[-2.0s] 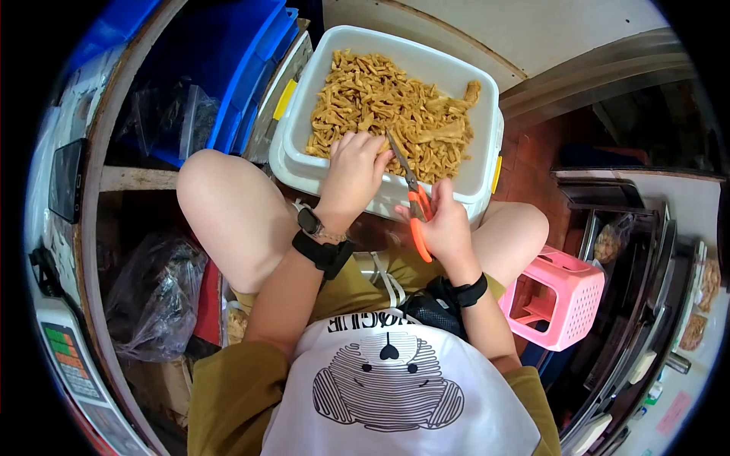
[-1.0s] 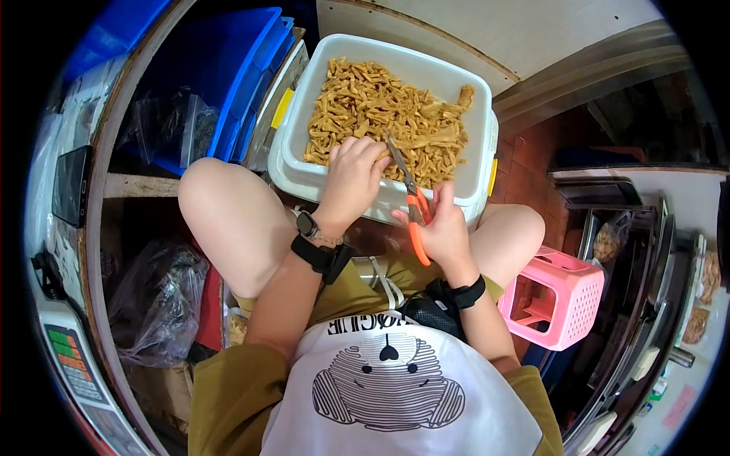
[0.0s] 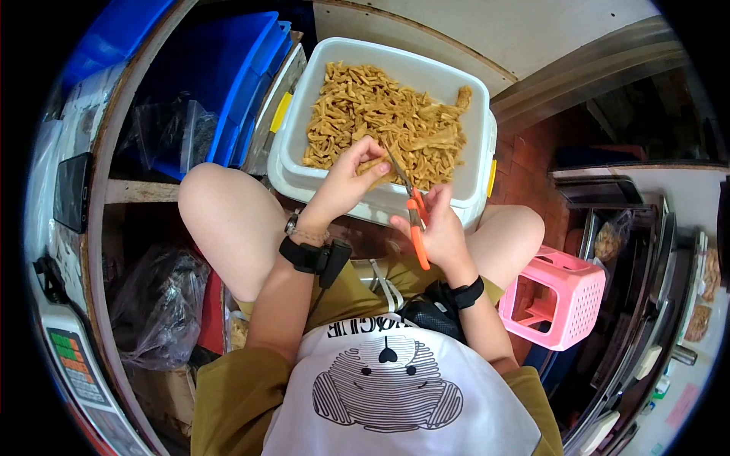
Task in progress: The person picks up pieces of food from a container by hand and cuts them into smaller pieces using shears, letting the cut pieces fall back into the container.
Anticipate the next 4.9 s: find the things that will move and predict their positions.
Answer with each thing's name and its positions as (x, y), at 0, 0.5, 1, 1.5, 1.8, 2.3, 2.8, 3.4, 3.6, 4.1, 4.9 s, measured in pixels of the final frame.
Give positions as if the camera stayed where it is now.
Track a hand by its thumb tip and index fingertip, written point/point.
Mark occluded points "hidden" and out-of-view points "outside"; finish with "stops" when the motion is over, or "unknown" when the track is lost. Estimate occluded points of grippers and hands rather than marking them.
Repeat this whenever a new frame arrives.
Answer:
golden-brown slab of food: (373, 166) (363, 161) (368, 171) (366, 164) (367, 159) (380, 178) (366, 159) (365, 148) (370, 155) (367, 159) (376, 172)
left hand: (388, 162)/(381, 158) (380, 158)/(369, 149) (381, 166)/(370, 158) (383, 166)/(373, 155) (385, 160)/(376, 150) (392, 184)/(388, 171) (378, 164)/(371, 153) (372, 145)/(371, 135) (379, 151)/(377, 139) (379, 157)/(378, 147) (386, 177)/(387, 168)

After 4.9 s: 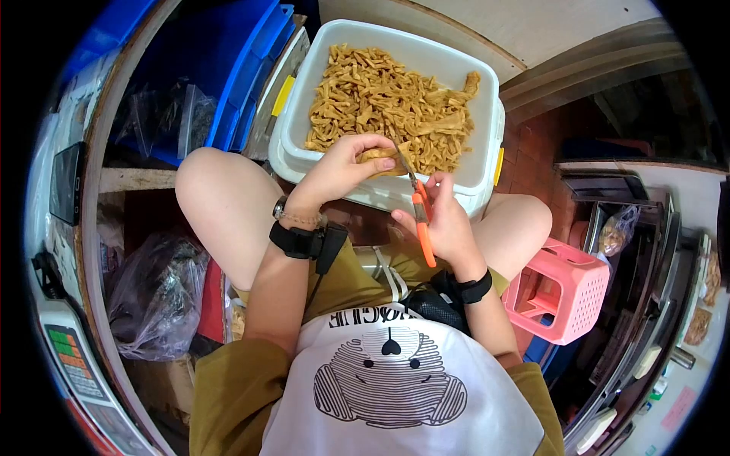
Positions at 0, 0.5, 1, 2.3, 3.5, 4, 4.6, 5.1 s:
orange-handled shears: (417, 197) (416, 188) (418, 190) (416, 191) (414, 191) (422, 180) (423, 187) (427, 180)
golden-brown slab of food: (381, 156) (375, 139) (385, 159) (370, 144) (374, 149) (383, 136) (395, 158) (378, 126)
left hand: (392, 161)/(393, 152) (384, 140)/(378, 127) (397, 159)/(392, 151) (388, 145)/(374, 122) (388, 153)/(366, 137) (384, 137)/(380, 127) (399, 155)/(397, 150) (373, 123)/(375, 121)
right hand: (393, 211)/(430, 181) (396, 204)/(438, 188) (397, 205)/(434, 184) (394, 211)/(434, 179) (394, 206)/(436, 187) (403, 194)/(444, 184) (400, 199)/(433, 184) (407, 195)/(446, 181)

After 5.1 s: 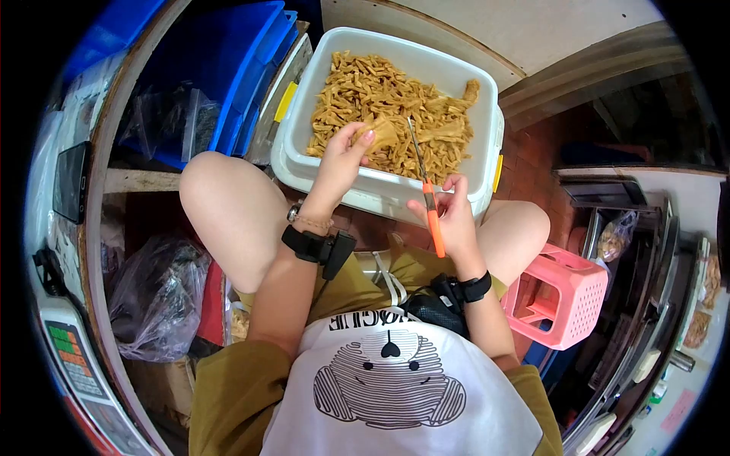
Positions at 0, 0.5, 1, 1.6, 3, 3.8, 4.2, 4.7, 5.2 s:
golden-brown slab of food: (379, 133) (386, 148) (390, 149) (390, 150) (396, 154) (394, 156) (396, 159) (395, 160) (390, 154)
left hand: (375, 130)/(377, 128) (390, 146)/(393, 140) (395, 147)/(399, 144) (392, 151)/(392, 145) (395, 145)/(400, 143) (396, 147)/(401, 148) (397, 149)/(402, 152) (399, 152)/(402, 156) (388, 139)/(397, 147)
right hand: (407, 202)/(445, 188) (402, 210)/(436, 184) (397, 212)/(438, 186) (399, 210)/(439, 193) (402, 210)/(434, 189) (404, 216)/(430, 195) (404, 210)/(429, 192) (403, 211)/(434, 191) (403, 216)/(428, 195)

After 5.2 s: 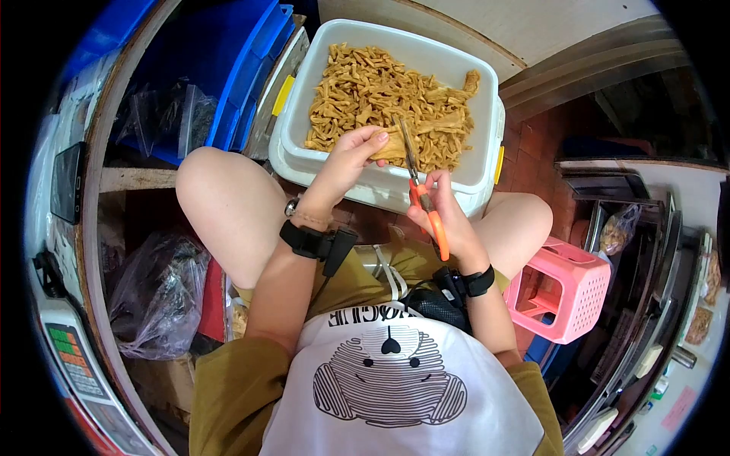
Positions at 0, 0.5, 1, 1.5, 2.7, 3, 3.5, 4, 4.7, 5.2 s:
golden-brown slab of food: (388, 145) (391, 146) (386, 139) (374, 121) (377, 131) (391, 147) (381, 134) (382, 128) (376, 120) (389, 139)
left hand: (386, 130)/(396, 138) (391, 132)/(396, 140) (386, 136)/(383, 132) (369, 116)/(371, 115) (379, 124)/(384, 124) (398, 146)/(396, 145) (385, 132)/(382, 128) (378, 138)/(380, 124) (370, 119)/(365, 113) (395, 140)/(388, 139)

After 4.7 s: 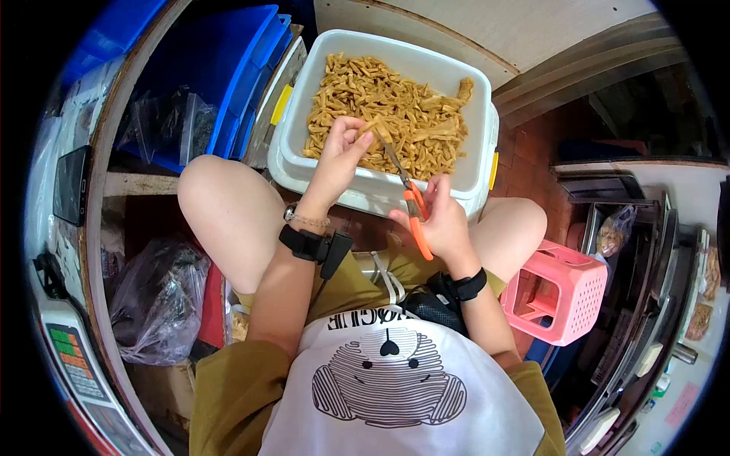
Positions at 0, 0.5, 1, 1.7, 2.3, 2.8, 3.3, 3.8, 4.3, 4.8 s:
golden-brown slab of food: (372, 129) (385, 147) (375, 138) (370, 140) (381, 146) (372, 131) (386, 143) (372, 136) (383, 151) (373, 139)
left hand: (367, 128)/(361, 122) (391, 148)/(384, 147) (380, 138)/(373, 137) (379, 142)/(371, 139) (387, 153)/(382, 144) (372, 134)/(369, 124) (388, 149)/(384, 139) (376, 139)/(347, 128) (389, 157)/(363, 143) (376, 145)/(354, 136)
right hand: (389, 213)/(431, 190) (390, 208)/(429, 189) (392, 208)/(431, 194) (389, 204)/(432, 188) (397, 198)/(437, 189) (393, 208)/(434, 187) stops

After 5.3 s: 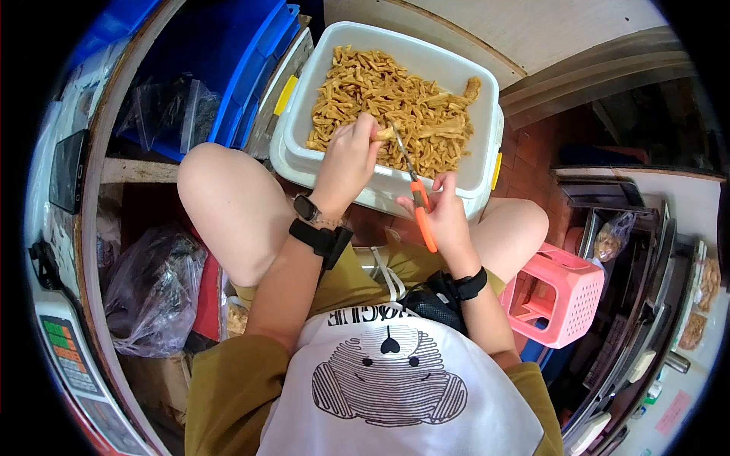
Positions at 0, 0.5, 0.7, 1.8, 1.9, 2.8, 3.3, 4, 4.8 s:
golden-brown slab of food: (383, 133) (374, 118) (381, 127) (400, 142) (395, 137) (389, 138) (380, 124) (397, 136) (402, 147)
left hand: (379, 138)/(372, 127) (372, 122)/(364, 109) (377, 127)/(368, 117) (397, 150)/(394, 138) (392, 143)/(388, 132) (393, 144)/(387, 135) (379, 124)/(370, 114) (393, 139)/(390, 129) (402, 153)/(374, 125)

